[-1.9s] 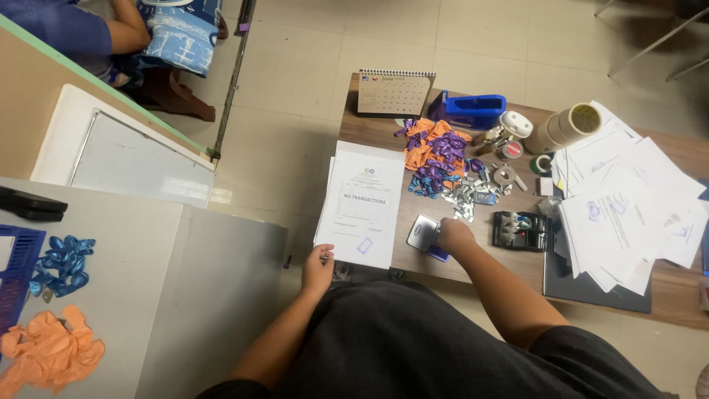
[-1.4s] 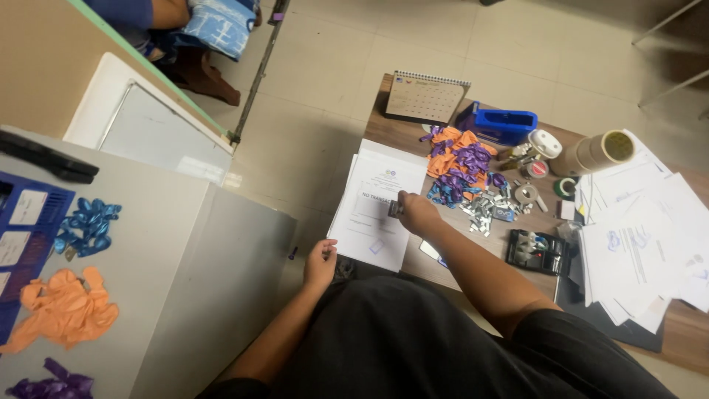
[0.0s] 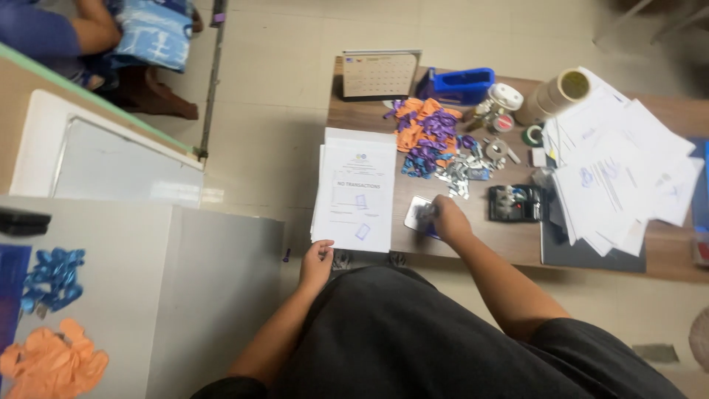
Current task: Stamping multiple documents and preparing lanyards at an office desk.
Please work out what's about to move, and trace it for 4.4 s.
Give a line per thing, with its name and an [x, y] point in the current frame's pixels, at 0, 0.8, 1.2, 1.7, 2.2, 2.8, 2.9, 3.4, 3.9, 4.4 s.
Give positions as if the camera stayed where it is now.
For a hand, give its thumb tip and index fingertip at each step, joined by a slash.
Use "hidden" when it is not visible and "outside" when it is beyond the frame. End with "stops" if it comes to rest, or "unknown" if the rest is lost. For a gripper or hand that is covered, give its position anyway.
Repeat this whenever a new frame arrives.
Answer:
stapled letter with blue stamp marks: [604, 191] [604, 191] [604, 191] [604, 191] [630, 184] [641, 184] [645, 194] [644, 231] [659, 238] [677, 240]
left hand: [332, 251]/[333, 243] [394, 230]/[396, 223] [465, 249]/[470, 242] [534, 253]/[537, 249] [576, 256]/[580, 251] [580, 256]/[584, 249] [576, 255]/[580, 249] [583, 261]/[585, 255] [587, 233]/[586, 227] [644, 235]/[635, 233]
right hand: [431, 215]/[436, 208] [473, 240]/[481, 215] [540, 255]/[556, 241] [602, 284]/[603, 279] [619, 229]/[618, 226] [624, 216]/[619, 217] [633, 228]/[631, 225] [650, 271]/[648, 271] [669, 276]/[661, 265] [692, 280]/[678, 264]

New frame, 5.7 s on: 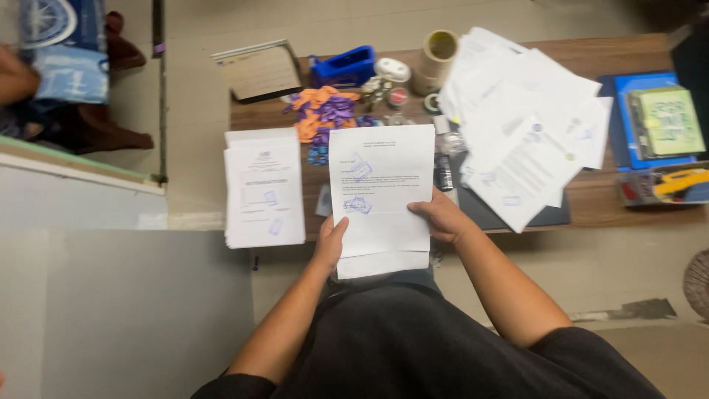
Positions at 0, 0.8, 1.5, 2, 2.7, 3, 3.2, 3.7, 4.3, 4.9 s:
small rubber stamp: [340, 227] [340, 227] [340, 227] [338, 219] [325, 220] [292, 210] [255, 212] [254, 216] [314, 209] [337, 222]
stapled letter with blue stamp marks: [381, 197] [239, 224] [241, 212] [231, 204] [224, 211] [224, 211] [224, 211] [224, 211] [230, 212] [233, 213]
left hand: [345, 219]/[352, 212] [206, 258]/[202, 249] [208, 239]/[207, 232] [209, 231]/[197, 214] [228, 253]/[230, 231] [229, 254]/[230, 232] [227, 254]/[229, 234] [223, 254]/[227, 235] [229, 242]/[234, 240] [212, 233]/[213, 233]
right hand: [410, 207]/[405, 183] [256, 219]/[257, 205] [291, 192]/[300, 178] [314, 215]/[322, 210] [302, 226]/[307, 214] [266, 211]/[270, 201] [230, 217]/[233, 205] [236, 219]/[231, 207] [282, 213]/[294, 203] [312, 227]/[320, 217]

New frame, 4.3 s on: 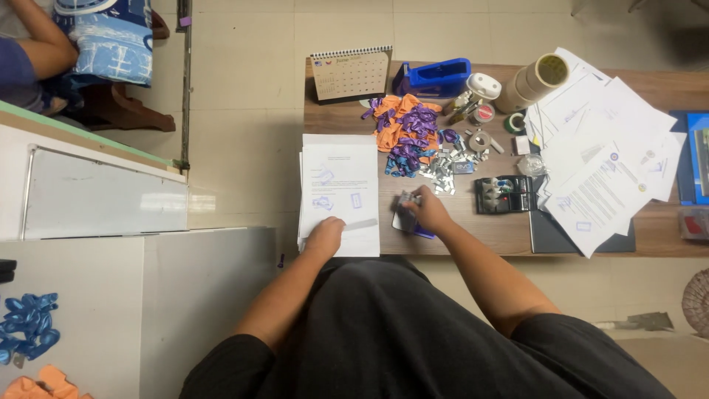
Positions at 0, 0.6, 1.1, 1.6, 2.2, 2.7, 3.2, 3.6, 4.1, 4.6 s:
small rubber stamp: [409, 203] [432, 218] [435, 217] [396, 213] [366, 211] [389, 210] [450, 222] [452, 222] [436, 216] [373, 210]
left hand: [340, 228]/[343, 226] [328, 217]/[327, 217] [312, 215]/[311, 214] [308, 214]/[309, 212] [311, 219]/[311, 215] [318, 218]/[324, 207] [367, 243]/[367, 229] [360, 233]/[358, 231] [340, 217]/[334, 214] [330, 221]/[325, 221]
right hand: [404, 204]/[415, 196] [429, 222]/[437, 213] [437, 221]/[437, 214] [392, 219]/[402, 206] [366, 219]/[370, 209] [385, 215]/[396, 206] [444, 227]/[457, 219] [446, 227]/[460, 219] [430, 223]/[443, 214] [381, 217]/[379, 206]

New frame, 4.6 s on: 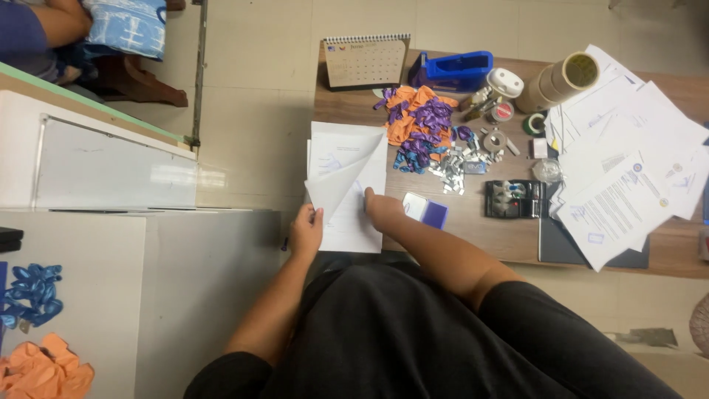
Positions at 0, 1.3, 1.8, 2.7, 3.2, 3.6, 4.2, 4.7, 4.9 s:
small rubber stamp: [367, 203] [443, 218] [431, 212] [454, 244] stops
stapled letter with blue stamp marks: [347, 188] [340, 188] [334, 182] [330, 199] stops
stapled letterhead document with two seals: [614, 209] [614, 209] [614, 209] [614, 209] [614, 209] [614, 232] [656, 255] stops
left hand: [321, 209]/[317, 209] [345, 221]/[346, 214] [350, 230]/[343, 231] [442, 259]/[441, 256] [541, 277]/[542, 275] [600, 290]/[609, 282] [601, 287]/[602, 283] [606, 247]/[597, 244] [604, 292]/[602, 281]
right hand: [374, 211]/[374, 200] [434, 221]/[446, 216] [425, 224]/[437, 205] [529, 271]/[536, 265] [577, 275]/[567, 275] [574, 277]/[571, 277] [608, 290]/[597, 284] [614, 294]/[604, 288] [621, 293]/[600, 286]

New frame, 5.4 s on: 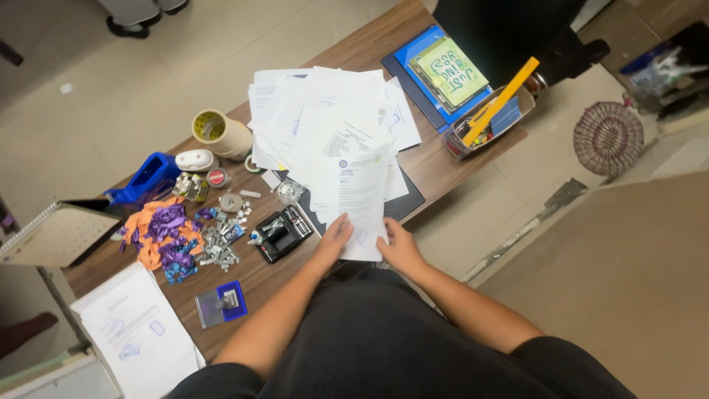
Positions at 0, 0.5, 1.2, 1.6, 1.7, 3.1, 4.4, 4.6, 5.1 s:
small rubber stamp: [227, 300] [227, 300] [227, 300] [227, 300] [227, 300] [227, 300] [202, 286] stops
stapled letterhead document with two seals: [361, 202] [326, 206] [187, 285] [135, 317] [130, 325] [110, 336] [90, 339] stops
left hand: [350, 226]/[345, 215] [318, 232]/[322, 223] [166, 325]/[153, 303] [124, 366]/[121, 347] [119, 371]/[115, 352] [76, 397]/[66, 380] [104, 390]/[92, 367] stops
right hand: [377, 238]/[377, 224] [356, 204]/[369, 182] [198, 289]/[195, 264] [136, 328]/[131, 303] [124, 335]/[117, 310] [101, 353]/[100, 330] [162, 317]/[159, 302] [162, 321]/[158, 304] [160, 315]/[157, 298]

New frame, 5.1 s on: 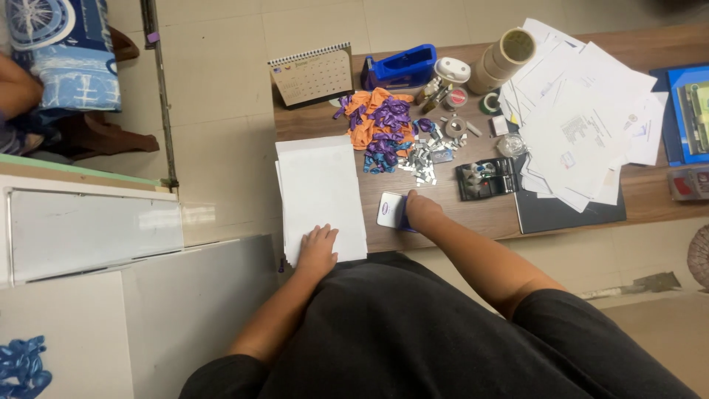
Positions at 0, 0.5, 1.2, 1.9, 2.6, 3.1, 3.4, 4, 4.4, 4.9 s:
small rubber stamp: [409, 207] [333, 209] [347, 205] [439, 221] [422, 208] [418, 211] [391, 206] [345, 212] [369, 204] [425, 216]
left hand: [335, 256]/[335, 230] [333, 260]/[335, 236] [334, 262]/[337, 237] [335, 247]/[334, 244] [291, 220]/[291, 219] [288, 222]/[287, 220] [285, 223]/[286, 220] [293, 224]/[294, 223] [299, 222]/[299, 222] [332, 238]/[329, 228]
right hand: [413, 215]/[413, 199] [341, 215]/[337, 204] [354, 210]/[354, 198] [436, 224]/[442, 217] [421, 213]/[429, 201] [418, 218]/[425, 204] [390, 208]/[397, 193] [351, 216]/[349, 207] [369, 212]/[374, 197] [424, 225]/[433, 212]

